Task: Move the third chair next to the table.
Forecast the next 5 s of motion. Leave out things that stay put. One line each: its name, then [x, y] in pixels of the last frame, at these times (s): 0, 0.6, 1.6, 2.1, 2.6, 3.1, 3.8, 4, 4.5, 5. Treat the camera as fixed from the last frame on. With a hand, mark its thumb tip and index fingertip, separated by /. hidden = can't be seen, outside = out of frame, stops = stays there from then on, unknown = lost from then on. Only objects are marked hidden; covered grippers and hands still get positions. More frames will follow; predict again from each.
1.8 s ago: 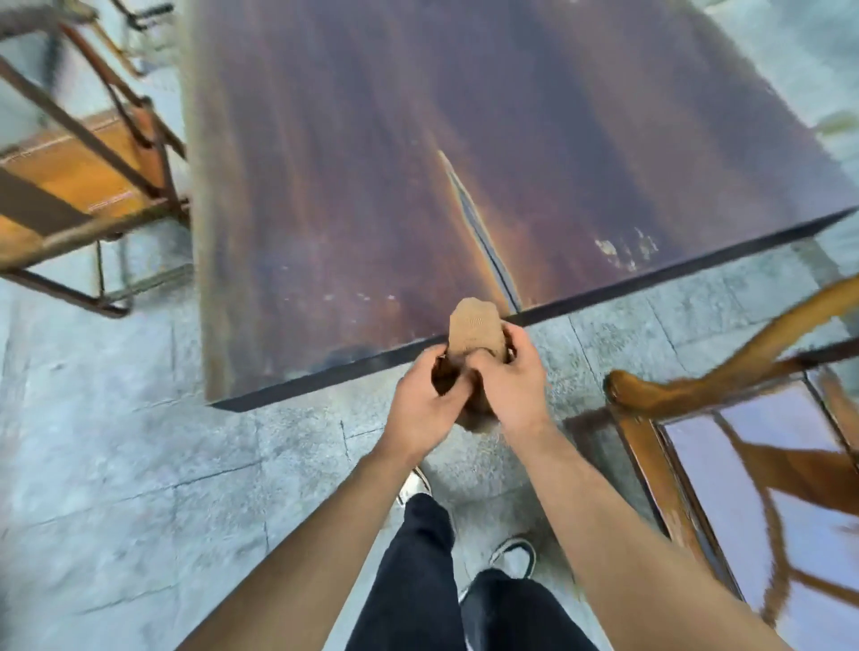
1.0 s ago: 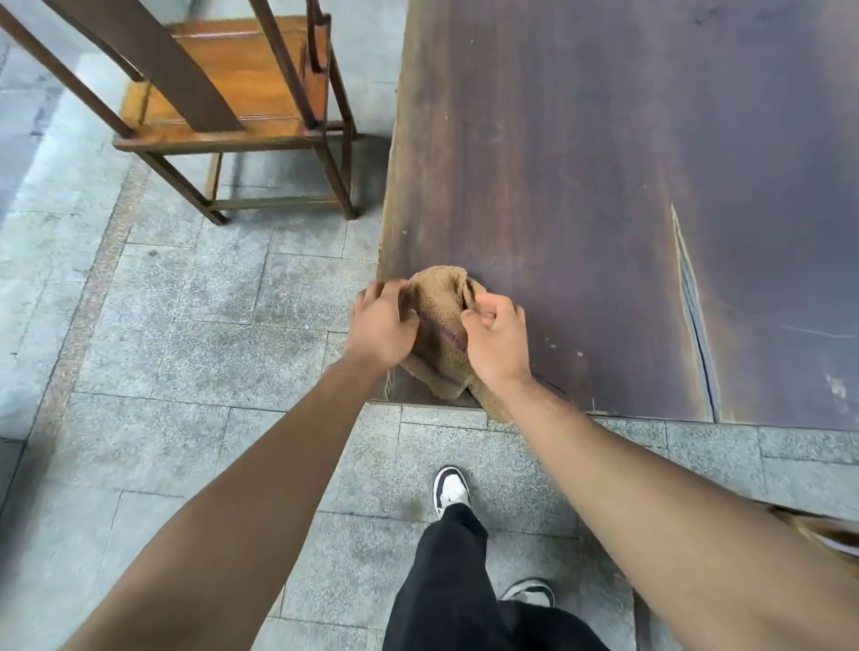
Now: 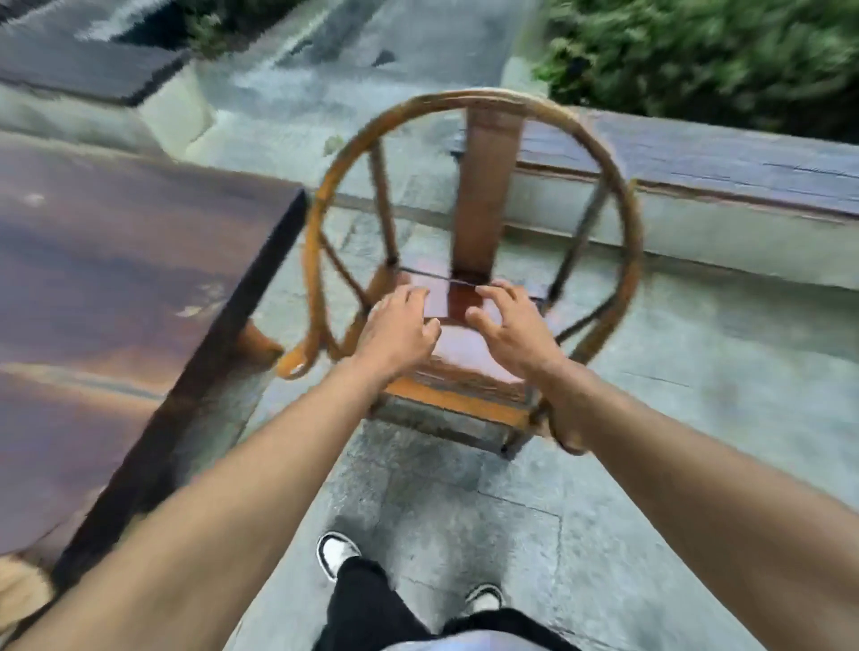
glossy wooden horseshoe-back armchair: [463, 322] [463, 322] [463, 322] [463, 322] [463, 322] [455, 335] stops
left hand: [451, 318]/[440, 288] [734, 245]/[724, 217] [625, 97]/[607, 82] [500, 92]/[465, 101] [475, 100]/[459, 134] [501, 104]/[492, 119] [501, 113]/[516, 129] [502, 112]/[515, 125] stops
right hand: [485, 315]/[493, 297] [783, 267]/[801, 254] [643, 85]/[630, 77] [494, 79]/[469, 73] [460, 114]/[438, 131] [478, 114]/[456, 152] [466, 108]/[447, 117] [466, 103]/[446, 114] [472, 98]/[450, 111] [470, 100]/[453, 111]

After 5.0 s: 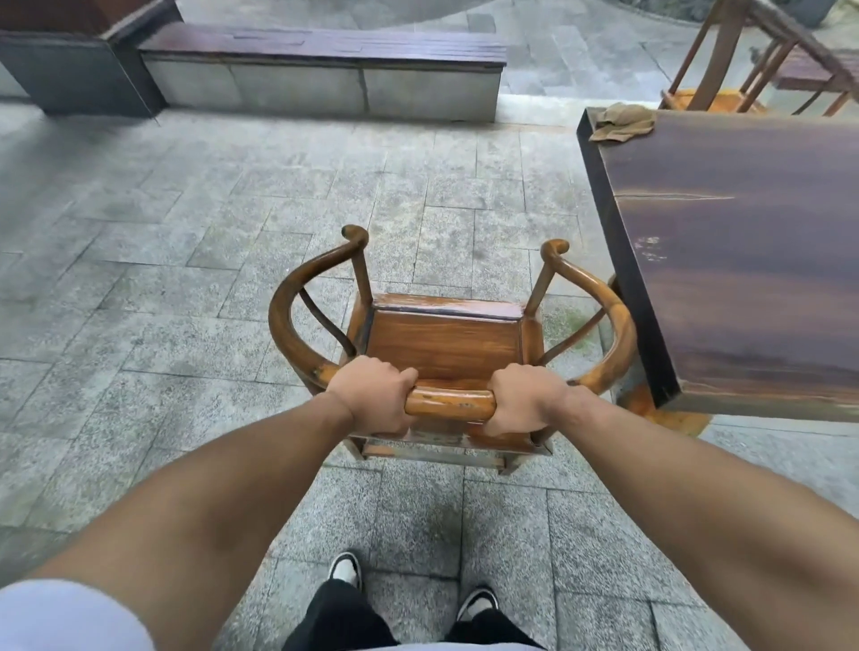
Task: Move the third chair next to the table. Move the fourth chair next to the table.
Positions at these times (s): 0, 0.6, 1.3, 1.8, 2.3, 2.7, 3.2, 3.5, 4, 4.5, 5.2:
glossy wooden horseshoe-back armchair: [443, 358] [404, 345] [367, 278] [360, 273] [357, 306] [370, 333] [366, 324] [373, 295] [392, 233] [426, 197] [519, 355]
left hand: [422, 417]/[398, 394] [385, 389]/[367, 372] [346, 279]/[342, 261] [335, 300]/[337, 284] [316, 343]/[313, 324] [321, 359]/[303, 329] [313, 339]/[290, 314] [307, 286]/[299, 261] [345, 195]/[354, 178] [391, 157]/[398, 139] [377, 88]/[416, 91]
right hand: [481, 434]/[504, 418] [442, 416]/[470, 406] [392, 309]/[402, 300] [382, 329]/[401, 331] [353, 371]/[382, 376] [367, 388]/[389, 383] [355, 369]/[378, 368] [331, 325]/[348, 326] [339, 228]/[352, 236] [375, 181]/[384, 188] [395, 96]/[401, 148]

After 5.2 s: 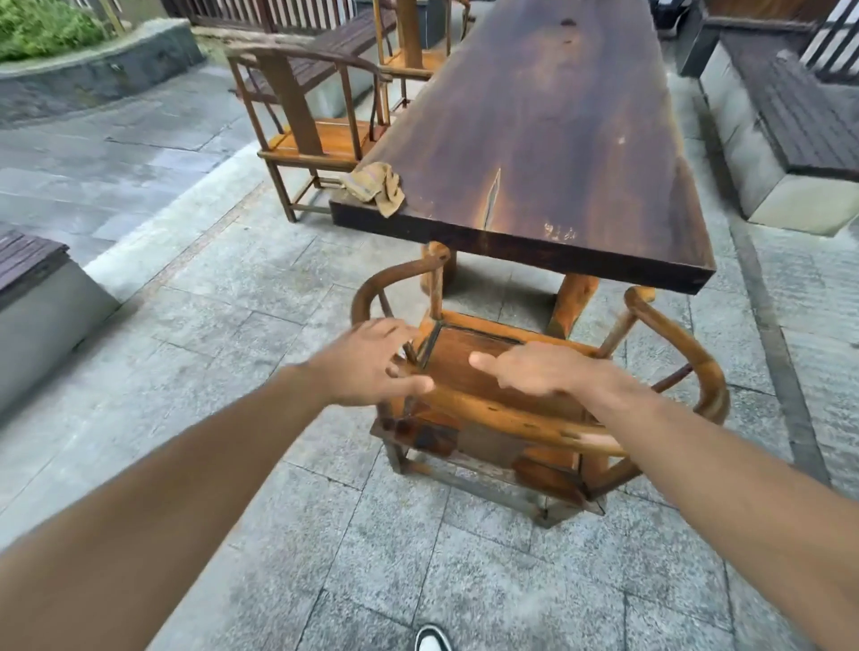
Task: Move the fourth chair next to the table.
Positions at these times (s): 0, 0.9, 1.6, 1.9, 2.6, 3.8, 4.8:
wooden armchair with dark curved rail: [319, 134] [319, 134] [319, 134] [319, 134] [309, 106] [290, 79] [302, 45]
left hand: [425, 377]/[412, 326] [84, 136]/[89, 116] [158, 39]/[158, 27] [191, 32]/[195, 19] [254, 58]/[254, 56] [247, 47]/[255, 47] [296, 34]/[304, 29]
right hand: [456, 354]/[489, 389] [160, 145]/[191, 141] [199, 53]/[214, 48] [235, 45]/[247, 36] [290, 58]/[300, 64] [240, 54]/[251, 61] [274, 39]/[277, 43]

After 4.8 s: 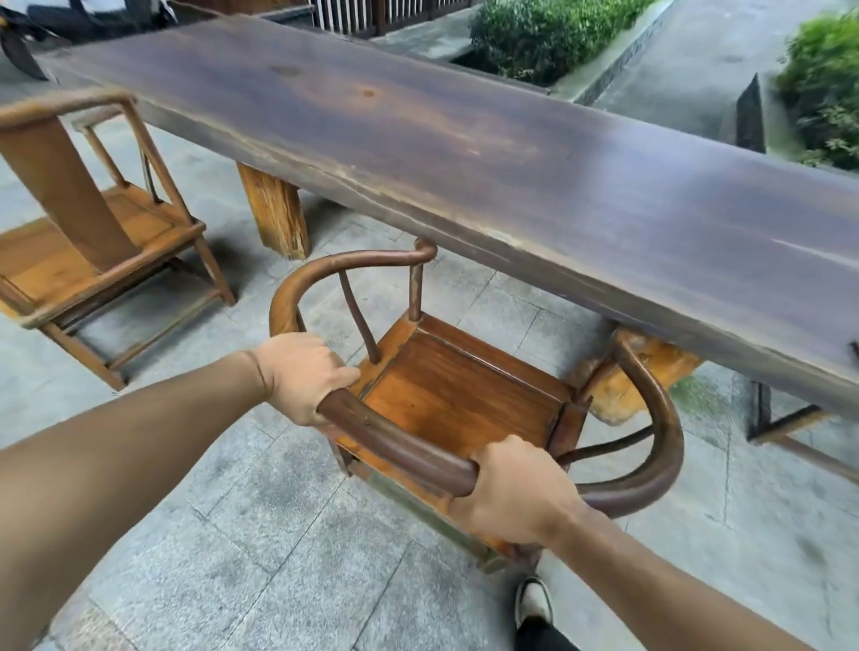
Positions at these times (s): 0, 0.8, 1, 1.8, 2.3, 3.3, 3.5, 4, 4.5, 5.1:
wooden armchair with dark curved rail: [456, 409] [456, 382] stops
wooden armchair with worn curved rail: [83, 244] [83, 244] [83, 244] [83, 244] [70, 236] [79, 237] [73, 237] [66, 255] [90, 244] [125, 225]
left hand: [343, 422]/[331, 389] [4, 318]/[36, 259] outside outside outside outside outside outside outside outside
right hand: [450, 505]/[483, 496] [26, 330]/[74, 271] outside outside [51, 134]/[39, 130] [65, 121]/[81, 118] [60, 125]/[74, 119] outside/[8, 157] outside outside

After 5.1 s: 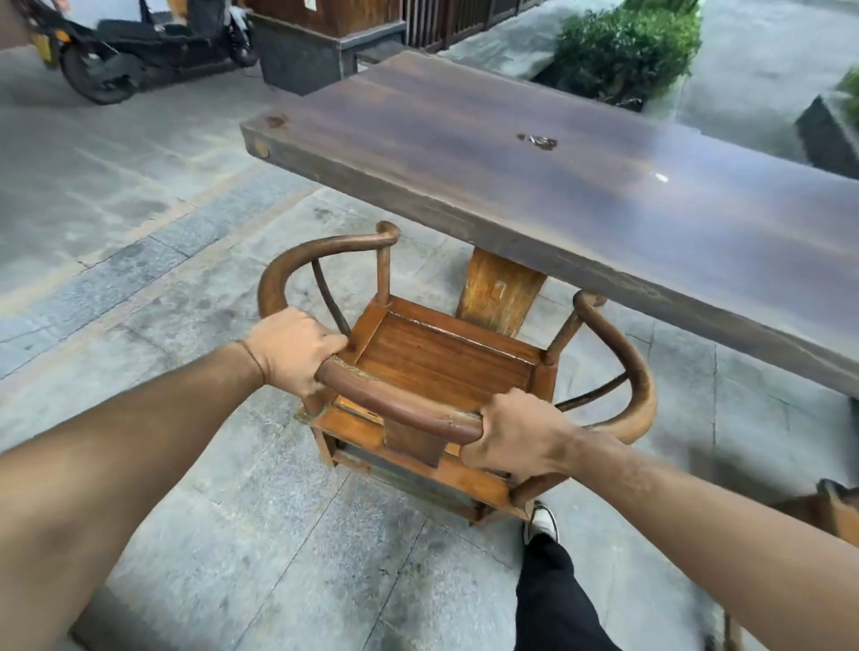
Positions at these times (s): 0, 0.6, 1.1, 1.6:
wooden armchair with worn curved rail: [440, 376] [409, 342] [409, 351] [421, 358]
left hand: [325, 378]/[319, 358] [300, 337]/[307, 308] [290, 353]/[303, 333] [295, 364]/[320, 327]
right hand: [469, 456]/[507, 452] [422, 407]/[460, 408] [409, 421]/[447, 421] [376, 416]/[406, 372]

